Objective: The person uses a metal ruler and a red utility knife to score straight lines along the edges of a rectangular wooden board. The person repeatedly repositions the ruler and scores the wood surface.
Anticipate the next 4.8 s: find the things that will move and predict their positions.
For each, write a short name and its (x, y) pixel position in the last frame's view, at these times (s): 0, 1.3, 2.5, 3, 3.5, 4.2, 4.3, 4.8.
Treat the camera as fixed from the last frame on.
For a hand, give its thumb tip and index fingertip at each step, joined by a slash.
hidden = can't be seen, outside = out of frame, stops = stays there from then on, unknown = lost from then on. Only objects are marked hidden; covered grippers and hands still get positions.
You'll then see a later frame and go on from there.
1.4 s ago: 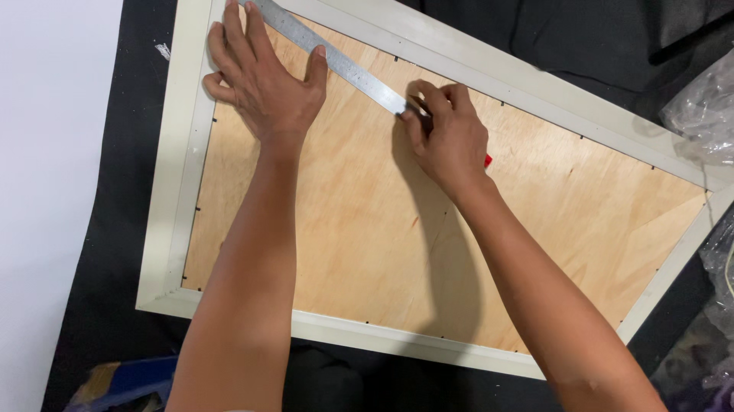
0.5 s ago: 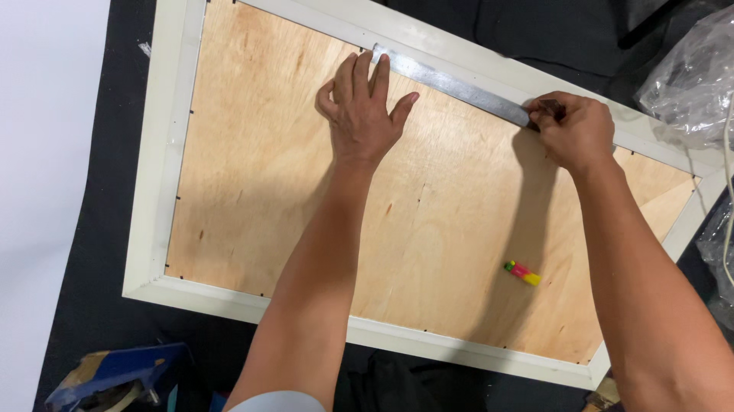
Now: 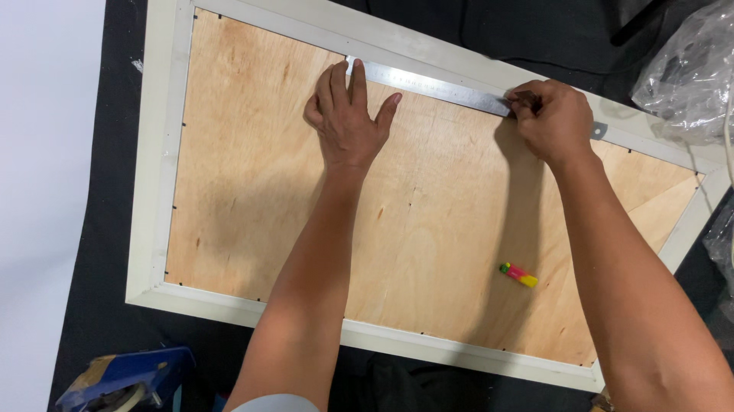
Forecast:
metal ruler: (473, 98) (472, 108) (467, 110) (464, 109) (464, 114) (509, 145) (556, 152) (610, 144)
red utility knife: (545, 111) (564, 114) (571, 100) (538, 144) (540, 146) hidden hidden hidden
left hand: (396, 98)/(356, 67) (423, 94)/(361, 69) (421, 98)/(360, 72) (418, 98)/(359, 70) (417, 100)/(361, 69) (453, 123)/(406, 80) (485, 144)/(460, 104) (527, 161)/(512, 115)
right hand: (517, 105)/(514, 97) (516, 101)/(515, 98) (527, 76)/(524, 75) (491, 121)/(492, 104) (486, 119)/(487, 105) (547, 167)/(545, 156) (590, 169)/(588, 157) (627, 150)/(627, 141)

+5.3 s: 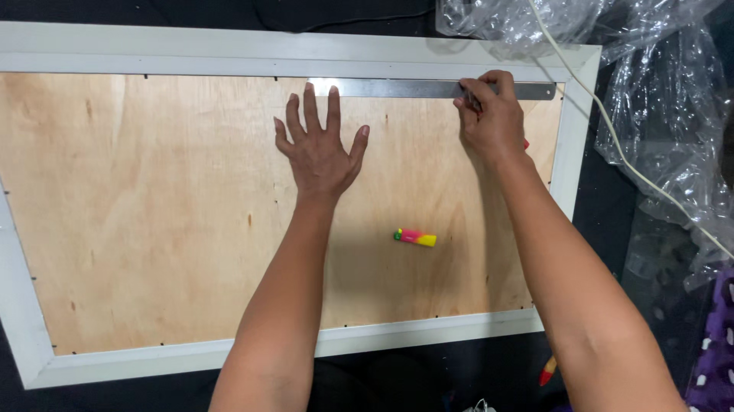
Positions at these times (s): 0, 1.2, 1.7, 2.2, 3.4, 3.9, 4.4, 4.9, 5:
metal ruler: (431, 89) (429, 89) (430, 89) (429, 89) (424, 88) (423, 94) (415, 120) stops
red utility knife: (499, 124) (523, 95) (518, 87) (514, 84) (506, 92) (504, 97) (504, 99) (500, 117) (498, 115)
right hand: (457, 101)/(463, 84) (474, 84)/(470, 75) (461, 81)/(458, 72) (461, 81)/(457, 71) (458, 84)/(453, 79) (460, 86)/(452, 83) (452, 83)/(457, 86) (454, 99)/(451, 97) (451, 93)/(450, 92)

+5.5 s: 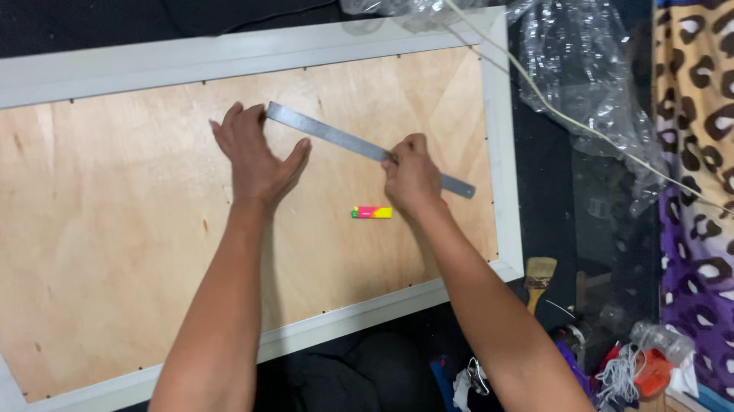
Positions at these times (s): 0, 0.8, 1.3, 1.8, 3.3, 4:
metal ruler: (369, 150) (357, 172) (377, 181) (384, 175) (572, 292) (572, 292)
red utility knife: (411, 148) (408, 236) (429, 239) hidden (503, 347) (503, 347)
orange tape dispenser: (651, 372) (651, 372) (651, 372) (651, 372) (657, 350) outside
left hand: (304, 144)/(258, 108) (365, 331)/(320, 290) (387, 349)/(341, 296) (398, 335)/(351, 293) (494, 385)/(477, 310) (492, 383)/(474, 309)
right hand: (384, 160)/(390, 153) (393, 213)/(402, 203) (412, 218)/(419, 203) (442, 254)/(452, 242) (641, 353)/(644, 356) outside

